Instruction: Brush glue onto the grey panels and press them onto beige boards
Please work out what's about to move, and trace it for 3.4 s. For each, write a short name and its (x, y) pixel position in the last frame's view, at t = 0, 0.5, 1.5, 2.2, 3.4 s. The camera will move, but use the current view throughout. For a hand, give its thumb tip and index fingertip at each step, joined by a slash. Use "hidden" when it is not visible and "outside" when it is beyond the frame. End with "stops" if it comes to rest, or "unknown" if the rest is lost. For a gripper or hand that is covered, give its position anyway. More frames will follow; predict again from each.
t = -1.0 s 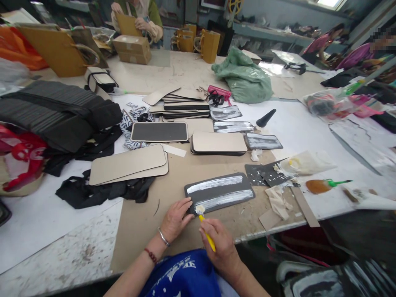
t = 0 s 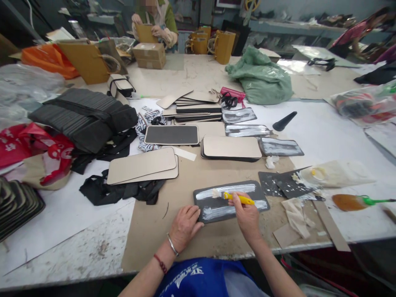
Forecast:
yellow-handled glue brush: (233, 197) (283, 193) (235, 201) (223, 208) (247, 217)
left hand: (201, 223)/(201, 213) (200, 221)/(201, 213) (201, 223)/(201, 215) (201, 223)/(200, 215) (195, 217)/(197, 205)
right hand: (234, 194)/(233, 194) (282, 188)/(280, 190) (236, 198)/(234, 198) (226, 204)/(225, 205) (243, 220)/(240, 212)

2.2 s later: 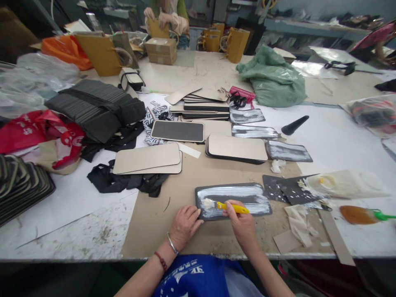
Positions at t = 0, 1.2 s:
yellow-handled glue brush: (226, 207) (249, 218)
left hand: (202, 219)/(202, 212) (197, 213)/(199, 201)
right hand: (230, 203)/(228, 204) (246, 221)/(243, 213)

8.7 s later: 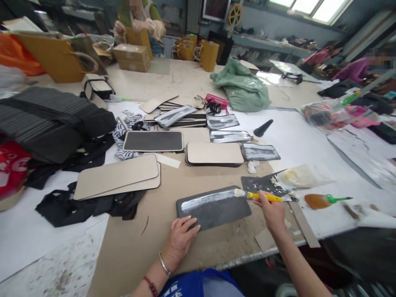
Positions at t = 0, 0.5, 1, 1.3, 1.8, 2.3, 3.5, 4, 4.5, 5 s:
yellow-handled glue brush: (258, 196) (258, 197) (220, 214) (203, 221) (205, 234) (223, 225) (311, 181) (305, 181) (265, 201) (210, 229)
left hand: (191, 231)/(200, 228) (191, 231)/(200, 228) (192, 232)/(201, 228) (192, 234)/(199, 228) (178, 235)/(182, 230) (172, 234)/(186, 229) unknown
right hand: (259, 192)/(258, 193) (260, 193)/(258, 195) (219, 214)/(214, 209) (200, 224)/(195, 219) (204, 237)/(200, 233) (226, 221)/(224, 220) (313, 179)/(310, 180) (303, 182)/(301, 183) unknown

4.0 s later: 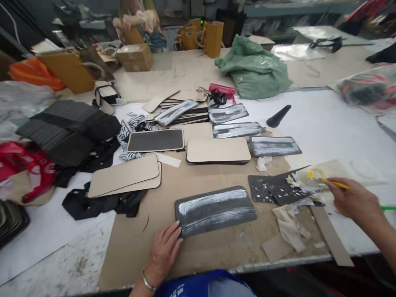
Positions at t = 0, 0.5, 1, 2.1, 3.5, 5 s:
yellow-handled glue brush: (331, 182) (272, 207) (202, 236) (254, 229) (199, 230) (232, 230)
left hand: (178, 238)/(182, 229) (169, 238)/(179, 230) (165, 238)/(176, 233) (174, 239)/(179, 236) (174, 240)/(177, 234) (171, 231)/(171, 217)

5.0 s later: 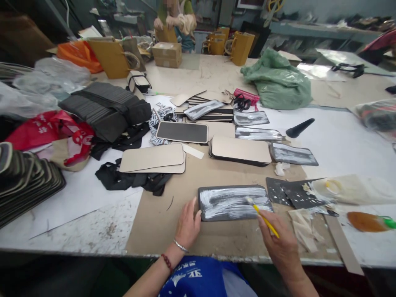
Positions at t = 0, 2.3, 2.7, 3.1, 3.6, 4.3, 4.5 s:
yellow-handled glue brush: (262, 216) hidden (281, 219) (323, 218) (358, 193) (342, 188) (322, 189)
grey rounded rectangular panel: (235, 203) (80, 174) (90, 191) stops
left hand: (197, 212)/(198, 200) (66, 216)/(64, 216) unknown

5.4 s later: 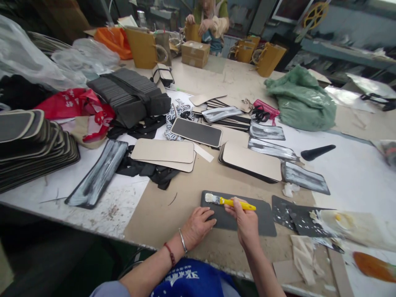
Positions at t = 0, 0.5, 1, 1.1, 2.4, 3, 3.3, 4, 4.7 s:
yellow-handled glue brush: (230, 202) (261, 211) (300, 227) (295, 231) (307, 251) (268, 247) (238, 240) (283, 248) (251, 217)
left hand: (211, 225)/(217, 222) (210, 225)/(217, 222) (212, 225)/(218, 221) (213, 217)/(218, 212) (209, 223)/(216, 217) (211, 215)/(217, 208) (212, 212)/(217, 207) (215, 218)/(217, 210) (204, 224)/(210, 218)
right hand: (235, 199)/(233, 200) (263, 207)/(262, 208) (303, 222)/(299, 224) (297, 226)/(292, 226) (313, 250)/(305, 250) (266, 249)/(262, 240) (242, 241)/(235, 235) (289, 249)/(283, 246) (255, 216)/(250, 215)

